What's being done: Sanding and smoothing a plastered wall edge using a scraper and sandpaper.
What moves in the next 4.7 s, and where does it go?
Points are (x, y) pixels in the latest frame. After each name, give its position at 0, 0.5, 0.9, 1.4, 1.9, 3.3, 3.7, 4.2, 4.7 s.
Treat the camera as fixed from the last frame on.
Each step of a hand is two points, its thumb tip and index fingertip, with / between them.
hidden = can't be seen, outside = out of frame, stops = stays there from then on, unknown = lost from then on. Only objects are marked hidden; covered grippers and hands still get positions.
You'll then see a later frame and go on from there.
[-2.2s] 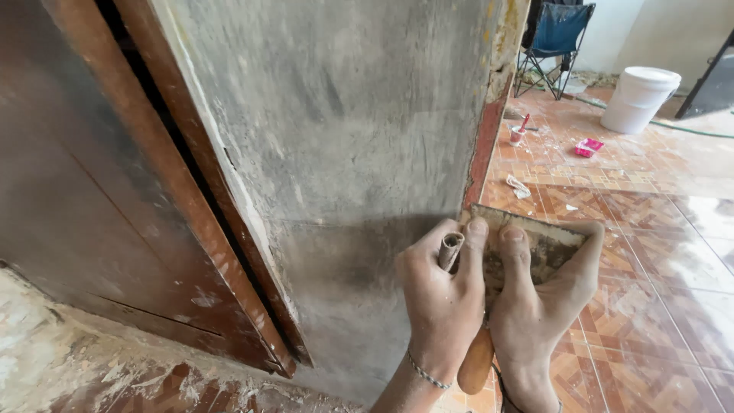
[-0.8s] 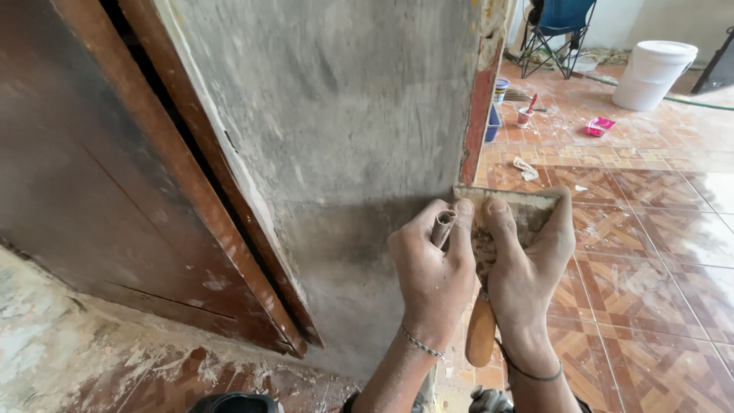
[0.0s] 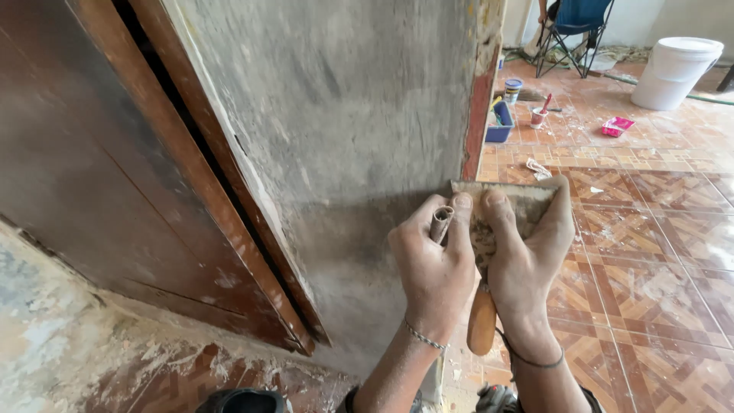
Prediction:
metal scraper with wooden handle: (491, 245) (494, 253) (485, 249) (485, 238) (481, 238) (480, 226) (478, 233) hidden hidden
curled piece of brown sandpaper: (440, 224) (451, 236) (447, 234) (438, 216) (431, 205) (433, 188) (435, 211) (421, 285) (468, 283)
left hand: (465, 196)/(458, 236) (469, 211)/(462, 244) (467, 209)/(458, 244) (464, 192)/(452, 231) (457, 187)/(442, 228) (457, 170)/(438, 213) (457, 194)/(444, 211) (439, 281)/(423, 281) (477, 283)/(472, 289)
right hand: (496, 195)/(516, 200) (499, 200)/(517, 202) (494, 195)/(514, 199) (495, 181)/(517, 176) (491, 176)/(515, 176) (499, 158)/(530, 163) (497, 177)/(522, 177) unknown

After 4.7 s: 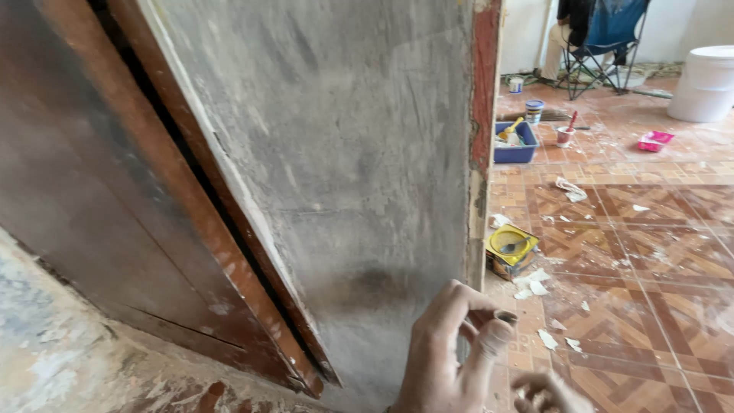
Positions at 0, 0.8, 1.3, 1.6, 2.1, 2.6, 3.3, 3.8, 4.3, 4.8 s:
curled piece of brown sandpaper: (491, 318) (493, 282) (412, 183) (395, 179) (411, 227) (403, 228) (440, 211) (418, 252) (377, 254) (374, 206)
left hand: (504, 320)/(497, 326) (403, 248)/(402, 239) (369, 262)/(371, 258) (370, 272)/(374, 264) (358, 271)/(355, 267) (352, 274)/(352, 271) (365, 279)/(366, 276) (366, 281)/(366, 276) (350, 277)/(353, 275) unknown
right hand: (516, 387)/(523, 376) (501, 288)/(505, 287) (408, 192)/(423, 190) (390, 180)/(403, 188) (413, 226)/(414, 235) (404, 217)/(406, 227) (438, 218)/(442, 229) (421, 243)/(424, 255) (385, 255)/(378, 253) (376, 259)/(392, 241)

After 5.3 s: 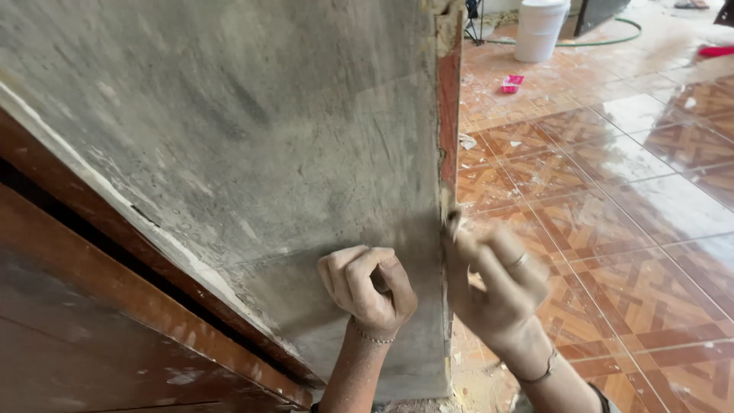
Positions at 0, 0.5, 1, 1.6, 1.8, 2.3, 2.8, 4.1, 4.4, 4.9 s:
curled piece of brown sandpaper: (452, 235) (456, 209) (472, 178) (453, 205) (459, 205) (451, 223) (445, 174) (477, 299) (497, 322) (546, 313)
left hand: (383, 251)/(386, 250) (375, 247)/(374, 237) (363, 251)/(359, 233) (372, 258)/(359, 229) (370, 261)/(356, 232) (367, 264)/(362, 238) (363, 266)/(362, 239) (498, 306)/(476, 298) (502, 304)/(497, 301) (548, 307)/(542, 281)
right hand: (464, 230)/(458, 225) (464, 219)/(461, 223) (473, 200)/(473, 210) (462, 215)/(459, 223) (470, 206)/(467, 216) (466, 225)/(462, 235) (463, 196)/(459, 204) (476, 319)/(483, 308) (507, 312)/(511, 306) (519, 327)/(527, 312)

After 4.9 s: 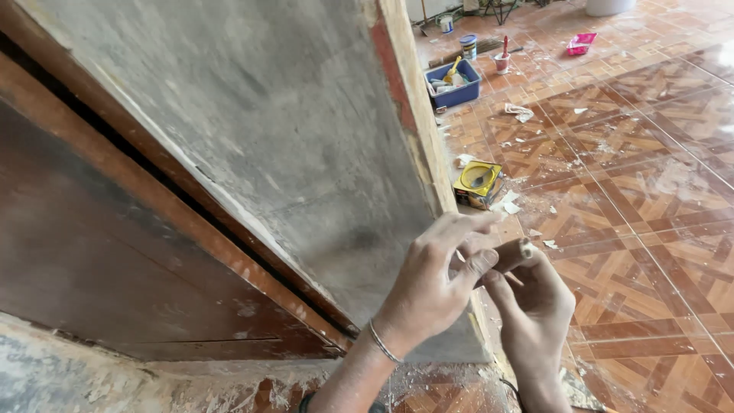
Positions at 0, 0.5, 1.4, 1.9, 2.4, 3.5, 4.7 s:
curled piece of brown sandpaper: (505, 256) (505, 270) (438, 192) (426, 142) (429, 212) (440, 196) (439, 122)
left hand: (495, 248)/(493, 225) (507, 262)/(492, 248) (335, 216)/(340, 203) (334, 234)/(340, 220) (336, 233)/(345, 222) (345, 244)/(339, 220) (339, 243)/(347, 219)
right hand: (486, 273)/(494, 258) (525, 274)/(509, 241) (394, 217)/(437, 190) (376, 219)/(429, 163) (389, 253)/(433, 200) (394, 247)/(436, 184) (386, 207)/(449, 133)

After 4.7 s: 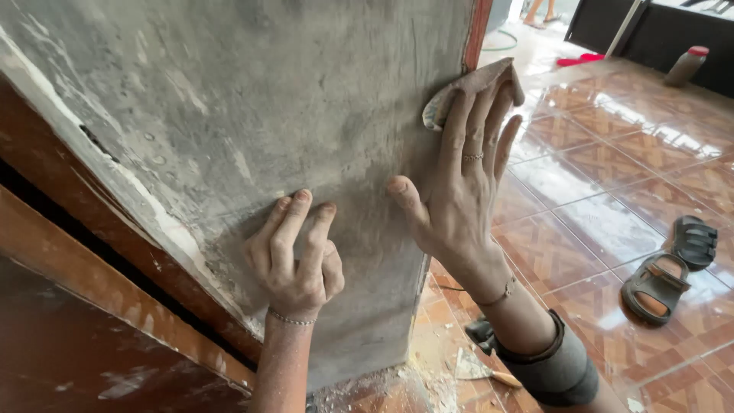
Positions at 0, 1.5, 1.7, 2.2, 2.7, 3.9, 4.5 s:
curled piece of brown sandpaper: (473, 89) (445, 178) (441, 153) (454, 155) (448, 189) (472, 30) (450, 216)
left hand: (322, 236)/(330, 207) (320, 242)/(328, 212) (323, 246)/(328, 213) (319, 244)/(324, 213) (325, 246)/(328, 212) (316, 237)/(321, 209) (422, 220)/(399, 180)
right hand: (395, 187)/(469, 107) (389, 235)/(445, 166) (382, 243)/(435, 171) (388, 229)/(446, 155) (396, 257)/(453, 195) (389, 144)/(473, 43) (461, 206)/(463, 181)

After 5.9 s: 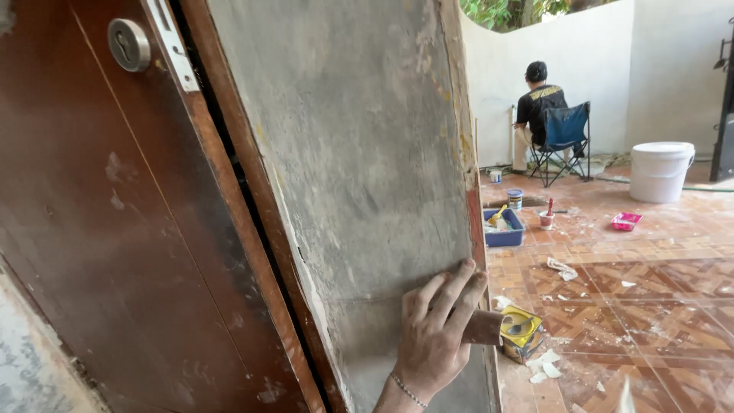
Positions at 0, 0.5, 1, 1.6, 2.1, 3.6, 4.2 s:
metal scraper with wooden handle: hidden (497, 318) (492, 307) (498, 289) (527, 316) (542, 314) (543, 310)
curled piece of brown sandpaper: (483, 327) (433, 288) (467, 276) (464, 256) (481, 295) (480, 280) (482, 268)
left hand: (462, 322)/(481, 277) (448, 277)/(446, 274) (476, 270)/(465, 284) (480, 252)/(480, 257) (500, 287)/(498, 303) (507, 274)/(503, 317) (509, 270)/(513, 299)

